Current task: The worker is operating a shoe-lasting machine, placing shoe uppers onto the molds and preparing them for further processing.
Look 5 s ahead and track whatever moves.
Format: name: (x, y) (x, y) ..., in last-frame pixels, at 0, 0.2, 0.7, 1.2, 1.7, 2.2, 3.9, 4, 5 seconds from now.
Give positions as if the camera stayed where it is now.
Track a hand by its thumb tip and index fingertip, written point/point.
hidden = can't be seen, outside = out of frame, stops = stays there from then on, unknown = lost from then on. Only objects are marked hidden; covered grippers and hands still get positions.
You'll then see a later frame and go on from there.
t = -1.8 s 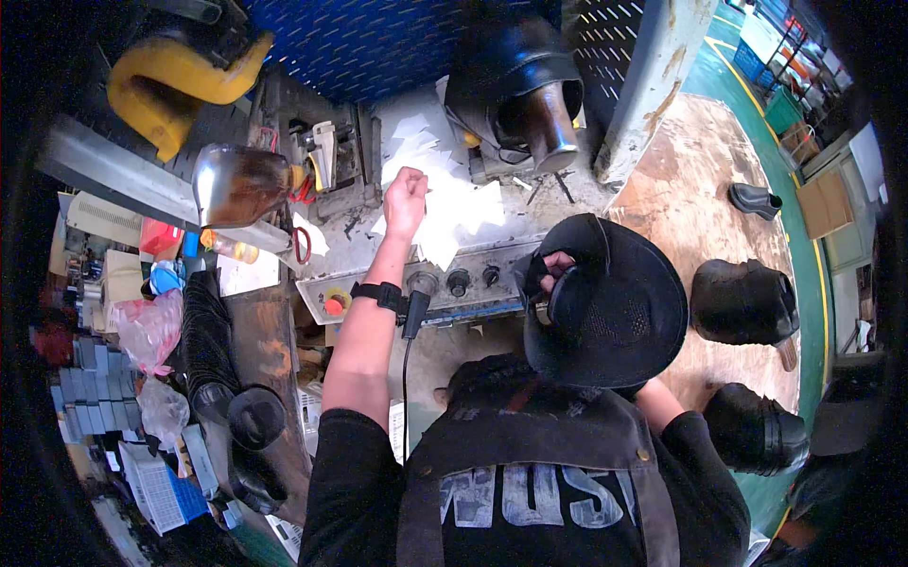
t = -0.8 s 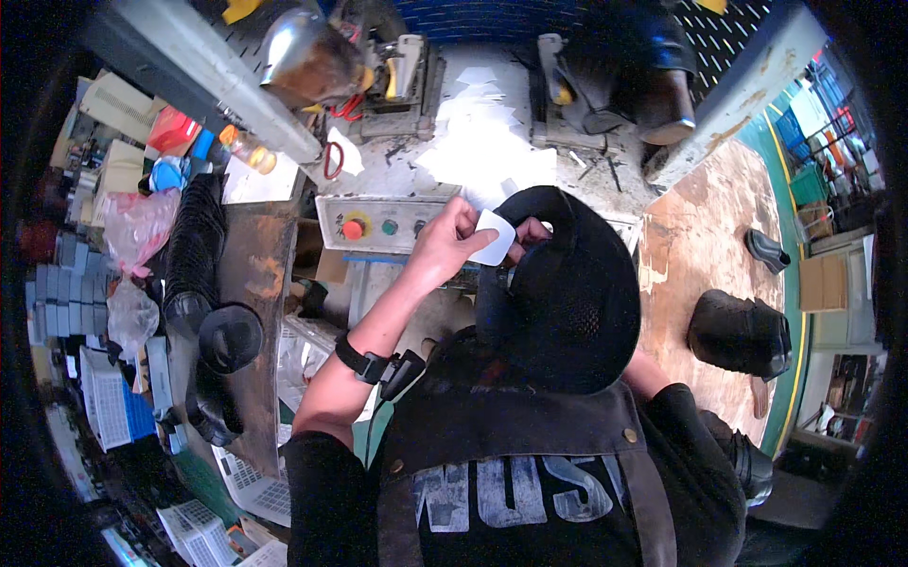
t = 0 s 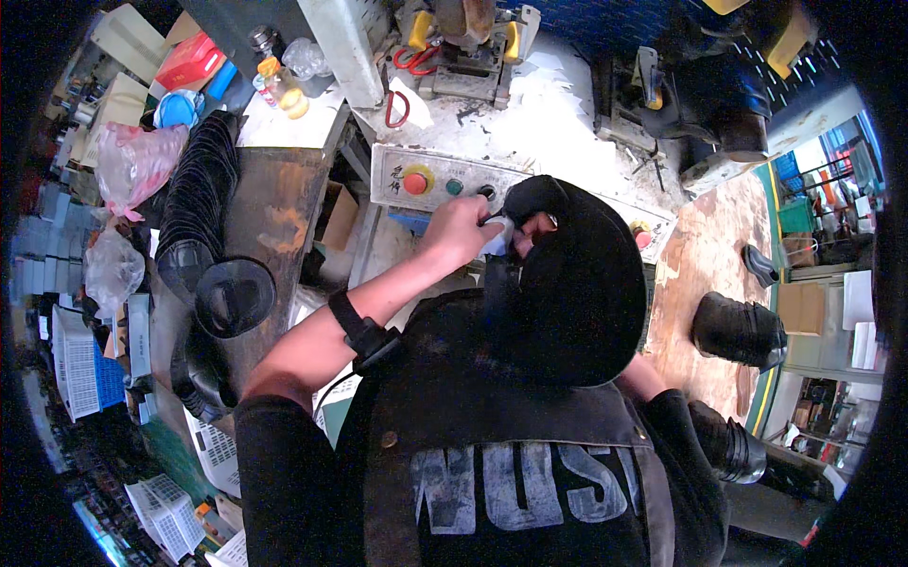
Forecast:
black leather shoe upper: (570, 281) (571, 282) (579, 290) (572, 288) (639, 302) (637, 191) (492, 5) (488, 3) (516, 6)
left hand: (505, 231)/(485, 224) (509, 229)/(496, 222) (512, 233)/(504, 224) (514, 256)/(506, 252) (535, 276)/(525, 271) (526, 258)/(542, 245) outside outside (387, 181)/(400, 184)
right hand: (523, 240)/(529, 226) (518, 237)/(526, 241) (523, 240)/(531, 243) (531, 258)/(528, 247) (551, 267)/(548, 257) (541, 248)/(528, 224) (516, 94)/(510, 88) (512, 89)/(510, 85) (522, 59)/(519, 63)

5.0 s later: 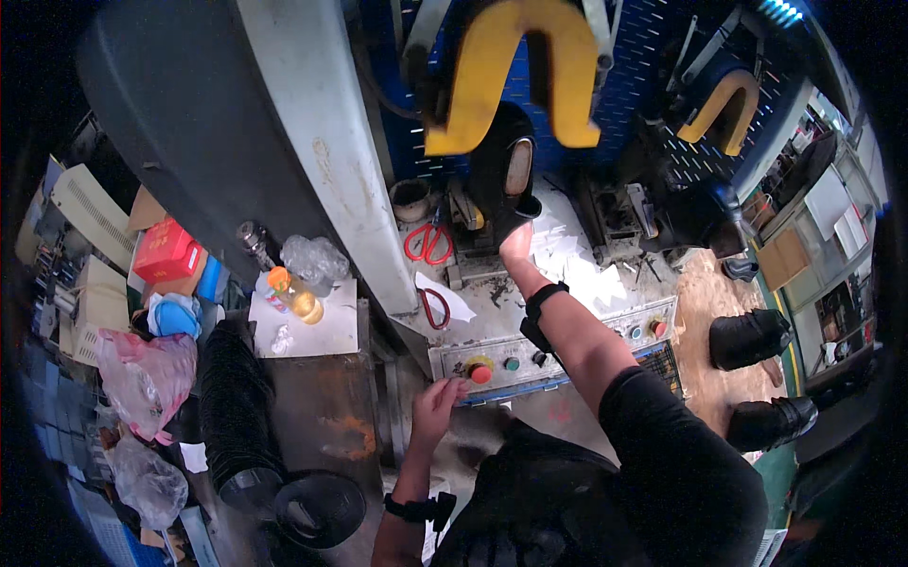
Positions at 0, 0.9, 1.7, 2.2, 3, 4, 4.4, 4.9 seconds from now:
black leather shoe upper: (502, 177) (492, 217) stops
black leather shoe upper: (695, 215) (695, 215) (774, 334) (778, 333) (753, 336) stops
black leather shoe upper: (321, 509) (321, 509) (321, 509) hidden hidden (328, 469) (551, 484) (622, 450)
left hand: (454, 384)/(463, 381) (689, 230)/(689, 210) (744, 391)/(754, 381) (784, 328)/(795, 319) (630, 406)/(626, 399) (291, 506)/(294, 504) (437, 486)/(435, 476) (586, 428)/(583, 429)
right hand: (511, 220)/(508, 223) (682, 334)/(674, 331) (766, 366)/(763, 352) (795, 351)/(794, 345) (785, 325)/(789, 320) (598, 375)/(589, 370) (490, 457)/(478, 458) (588, 443)/(575, 438)

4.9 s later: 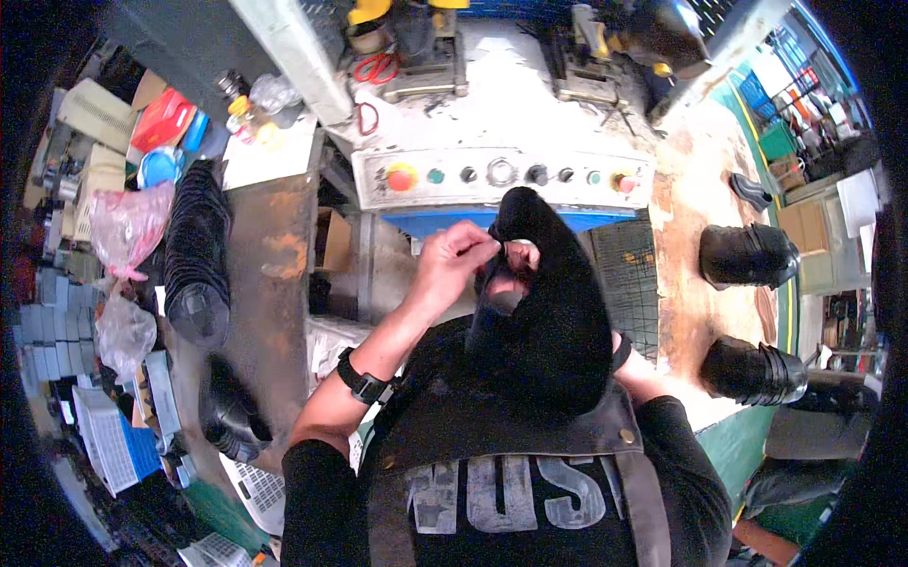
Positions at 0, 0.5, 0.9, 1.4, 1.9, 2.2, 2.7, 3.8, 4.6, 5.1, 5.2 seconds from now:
black leather shoe upper: (546, 301) (656, 264) (687, 233) (674, 235) (657, 204) (606, 227) (590, 258) (567, 312) (586, 333) (571, 335) (578, 335)
small white reinforcement sheet: hidden hidden hidden (514, 101) (574, 126) (581, 177) (554, 206) hidden hidden hidden hidden
left hand: (494, 248)/(490, 249) (592, 197)/(588, 198) (534, 115)/(508, 106) (517, 100)/(505, 93) (578, 118)/(572, 119) (573, 177)/(562, 174) (546, 199)/(538, 185) (543, 245)/(546, 232) (561, 258)/(562, 251) (570, 270)/(564, 264) (564, 275)/(557, 272)
right hand: (494, 269)/(483, 262) (602, 225)/(606, 228) (646, 199)/(650, 202) (629, 202)/(631, 204) (622, 181)/(628, 182) (592, 187)/(594, 192) (567, 211)/(568, 216) (551, 266)/(550, 258) (570, 281)/(570, 276) (576, 290)/(579, 292) (579, 286)/(582, 288)

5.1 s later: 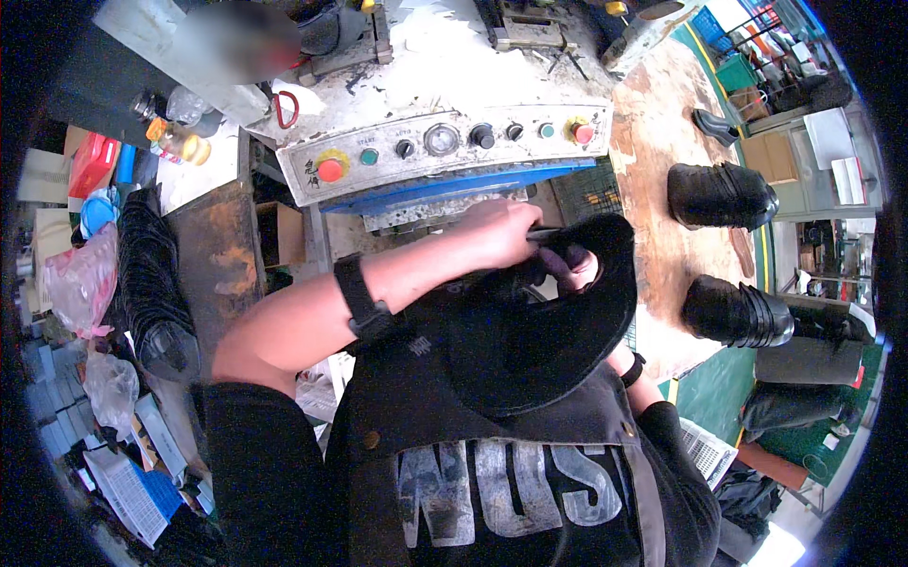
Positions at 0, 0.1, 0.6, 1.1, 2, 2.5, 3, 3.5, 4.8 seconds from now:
black leather shoe upper: (542, 315) (549, 315) (560, 302) (618, 285) (618, 247) (603, 248) (634, 261) (655, 147) (630, 28)
left hand: (531, 241)/(524, 234) (526, 247)/(518, 244) (534, 234)/(521, 230) (556, 188)/(550, 201) (553, 157)/(547, 159) (555, 165)/(547, 163) (556, 194)/(548, 177) (568, 183)/(577, 172) outside
right hand: (541, 259)/(544, 260) (544, 255)/(548, 256) (571, 253)/(571, 250) (585, 211)/(576, 209) (553, 199)/(544, 185) (554, 204)/(541, 197) (570, 183)/(563, 182) (591, 179)/(587, 171) (661, 97)/(632, 83)

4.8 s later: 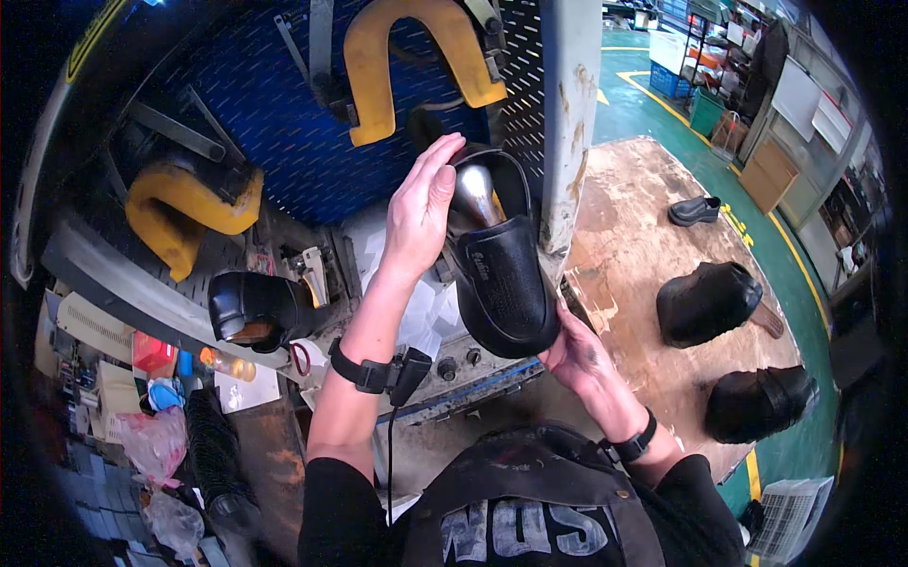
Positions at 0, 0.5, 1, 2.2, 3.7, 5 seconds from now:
black leather shoe upper: (263, 309) (263, 309) (263, 309) (374, 401) (772, 404) (762, 390)
black leather shoe upper: (499, 262) (501, 225) (527, 203) (456, 206) stops
left hand: (453, 165)/(460, 144) (481, 223)/(487, 184) (458, 366)/(465, 361) (383, 458)/(388, 436) (798, 383)/(805, 374) outside
right hand: (564, 298)/(538, 293) (522, 264)/(510, 265) (516, 232)/(522, 227) (427, 354)/(402, 369) (799, 396)/(808, 386) (654, 403)/(656, 389)

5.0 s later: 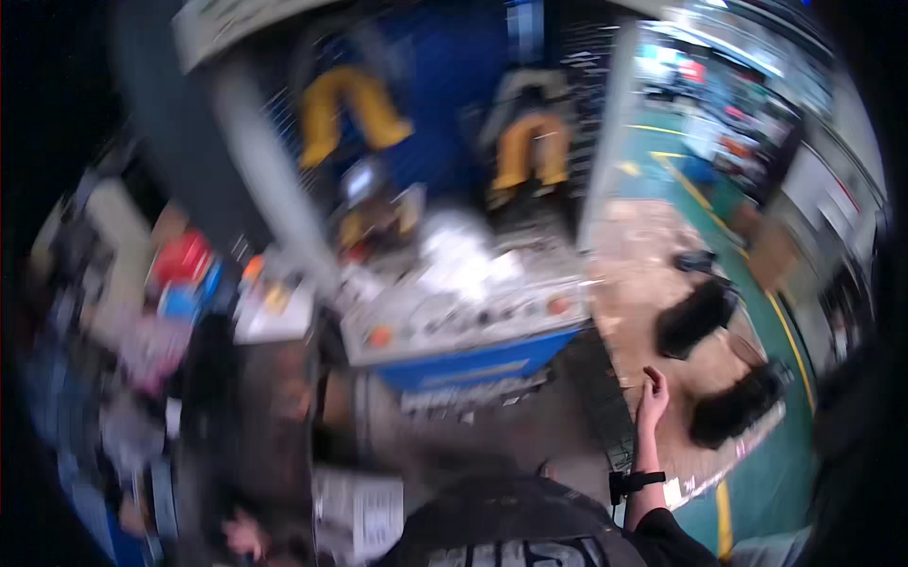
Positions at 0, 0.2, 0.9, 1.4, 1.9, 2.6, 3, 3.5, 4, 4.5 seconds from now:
black leather shoe upper: (239, 501) (239, 501) (227, 503) (227, 508) (296, 491) (514, 387) (650, 371) (640, 381) (650, 367) (672, 366)
left hand: (241, 501)/(232, 513) (268, 494)/(247, 503) (249, 500)/(238, 496) (216, 523)/(214, 520) (221, 391)/(215, 389) (428, 420)/(435, 417) (563, 393)/(579, 363) (577, 360)/(575, 355) (585, 347)/(585, 348) (613, 340)/(612, 344)
right hand: (653, 379)/(655, 368) (605, 364)/(600, 354) (547, 366)/(542, 365) (520, 378)/(517, 379) (476, 407)/(469, 403) (466, 408)/(448, 407) (567, 369)/(570, 373) (593, 347)/(587, 340) (581, 343)/(575, 339) (602, 350)/(596, 346)

